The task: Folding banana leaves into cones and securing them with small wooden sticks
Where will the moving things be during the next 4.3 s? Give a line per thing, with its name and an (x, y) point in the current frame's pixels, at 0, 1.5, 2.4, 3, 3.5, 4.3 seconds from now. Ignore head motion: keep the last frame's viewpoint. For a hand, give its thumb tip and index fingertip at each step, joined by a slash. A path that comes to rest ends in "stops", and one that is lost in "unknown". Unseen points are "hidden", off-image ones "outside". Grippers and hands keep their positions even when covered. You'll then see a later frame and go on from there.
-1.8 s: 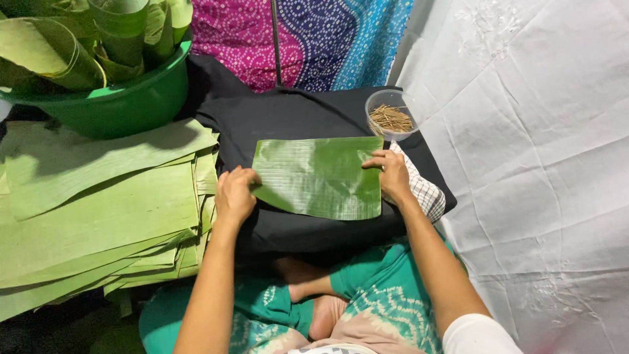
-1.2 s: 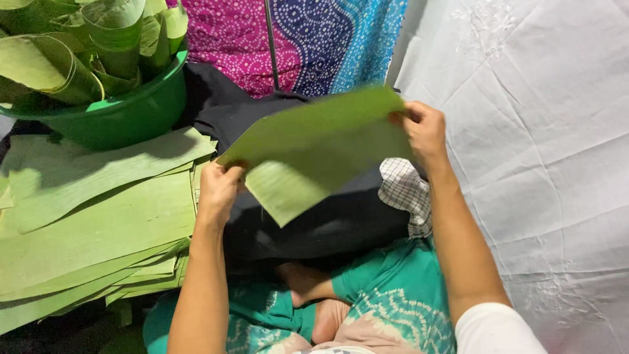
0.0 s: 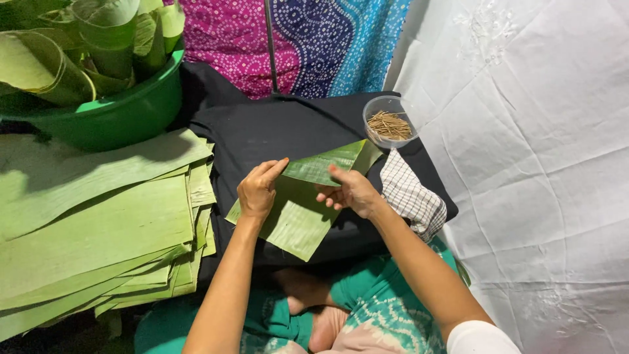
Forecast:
banana leaf: (303, 192) (285, 184) (321, 188) (312, 181) (311, 194) (308, 187)
left hand: (268, 171)/(287, 162) (254, 161)/(256, 147) (261, 191)/(272, 173) (261, 175)/(262, 161) (266, 182)/(269, 173) (268, 185)/(270, 176)
right hand: (331, 164)/(322, 185) (342, 165)/(352, 150) (331, 180)/(328, 163) (347, 174)/(342, 163) (331, 180)/(328, 168) (338, 178)/(341, 167)

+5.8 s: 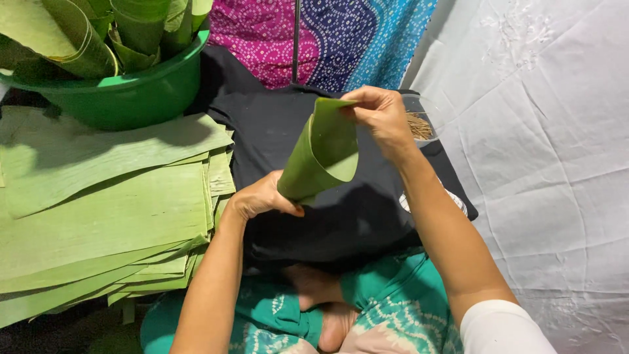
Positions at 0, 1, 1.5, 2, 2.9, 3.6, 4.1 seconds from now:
banana leaf: (319, 152) (295, 124) (315, 136) (308, 131) (361, 170) (370, 171) (356, 168)
left hand: (301, 216)/(310, 185) (308, 181)/(298, 163) (305, 200)/(299, 187) (290, 169)/(277, 158) (337, 225)/(343, 221) (344, 232)/(343, 215) (340, 194)/(352, 204)
right hand: (337, 110)/(340, 97) (334, 112)/(341, 92) (312, 146)/(319, 127) (270, 148)/(290, 126) (341, 213)/(333, 167) (359, 185)/(374, 162) (394, 174)/(402, 150)

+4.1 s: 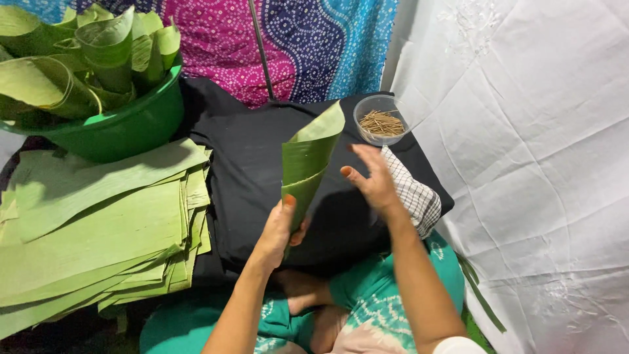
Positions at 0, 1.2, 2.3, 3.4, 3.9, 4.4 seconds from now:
banana leaf: (305, 169) (289, 134) (291, 134) (281, 118) (278, 116) (286, 122)
left hand: (289, 193)/(307, 203) (283, 149)/(288, 149) (281, 144)/(290, 142) (273, 141)/(281, 133) (271, 144)/(279, 129) (274, 145)/(286, 136)
right hand: (343, 171)/(351, 149) (389, 150)/(383, 147) (375, 131)/(371, 123) (296, 160)/(292, 156) (288, 165)/(283, 159) (291, 163)/(290, 158)

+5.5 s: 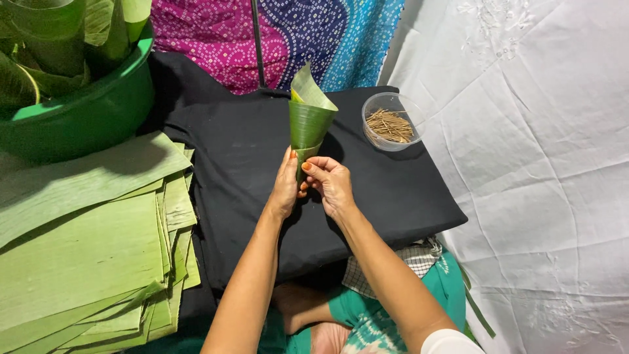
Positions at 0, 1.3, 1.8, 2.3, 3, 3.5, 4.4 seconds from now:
banana leaf: (309, 123) (321, 145) (301, 163) (277, 192) (297, 178) (293, 199) (326, 208)
white checkered cloth: (408, 262) (408, 262) (398, 265) (323, 174) (339, 156) (309, 155) (397, 172)
left hand: (293, 153)/(302, 140) (305, 175)/(309, 169) (287, 193)/(281, 179) (281, 198)/(277, 171) (293, 219)/(285, 177) (269, 210)/(296, 199) (258, 261)/(264, 221)
right hand: (301, 163)/(307, 161) (363, 145)/(355, 131) (390, 289)/(374, 285) (373, 176)/(353, 163) (354, 162)/(329, 164) (327, 157)/(312, 167) (350, 177)/(322, 143)

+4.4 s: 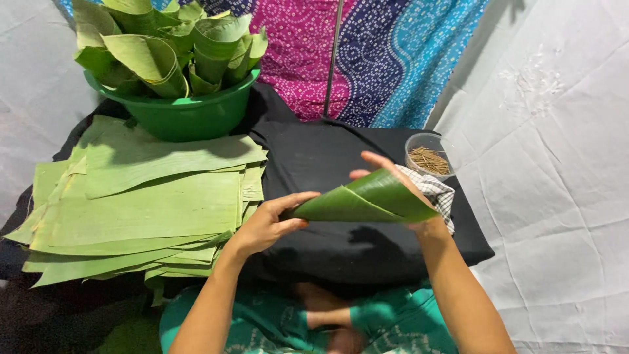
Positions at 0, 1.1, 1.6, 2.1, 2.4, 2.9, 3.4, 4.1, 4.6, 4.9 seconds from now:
banana leaf: (366, 201) (296, 191) (276, 171) (202, 37) (166, 43) (123, 47) (148, 54) (93, 58) (78, 23) (84, 1)
green basin of leaf cones: (177, 98) (177, 98) (177, 98) (177, 98) (177, 98) (177, 98) (177, 98) (180, 112) (187, 107) (188, 107)
left hand: (308, 229)/(317, 201) (214, 196)/(212, 183) (189, 141)/(179, 135) (157, 12)/(165, 11) (126, 13)/(132, 16) (147, 72)/(78, 50) (126, 70)/(100, 43) (94, 112)/(88, 110) (126, 98)/(114, 85) (136, 110)/(129, 113)
right hand: (388, 179)/(368, 155) (332, 184)/(329, 166) (301, 153)/(287, 138) (226, 18)/outside (183, 21)/(179, 16) (269, 8)/outside (280, 85)/(281, 86) (237, 107)/(241, 107) (246, 106)/(250, 101) (229, 116)/(237, 115)

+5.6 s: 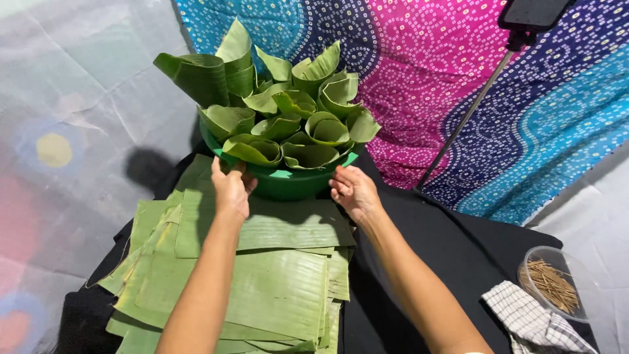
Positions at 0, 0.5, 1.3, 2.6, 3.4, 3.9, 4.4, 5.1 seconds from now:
banana leaf: (235, 59) (234, 58) (239, 56) (242, 97) (242, 97) (242, 97) hidden hidden
banana leaf: (251, 290) (251, 290) (251, 290) (242, 292) (226, 352) outside (403, 303) (464, 300)
left hand: (240, 164)/(218, 153) (255, 169)/(229, 130) (221, 94)/(237, 66) (207, 302)/(155, 302) outside outside outside/(310, 322) (390, 336)/(383, 303)
right hand: (339, 168)/(343, 168) (332, 158)/(345, 140) (336, 197)/(327, 167) (280, 347)/(280, 288) outside/(332, 329) outside/(351, 340) (497, 335)/(500, 311) (545, 340)/(558, 324)

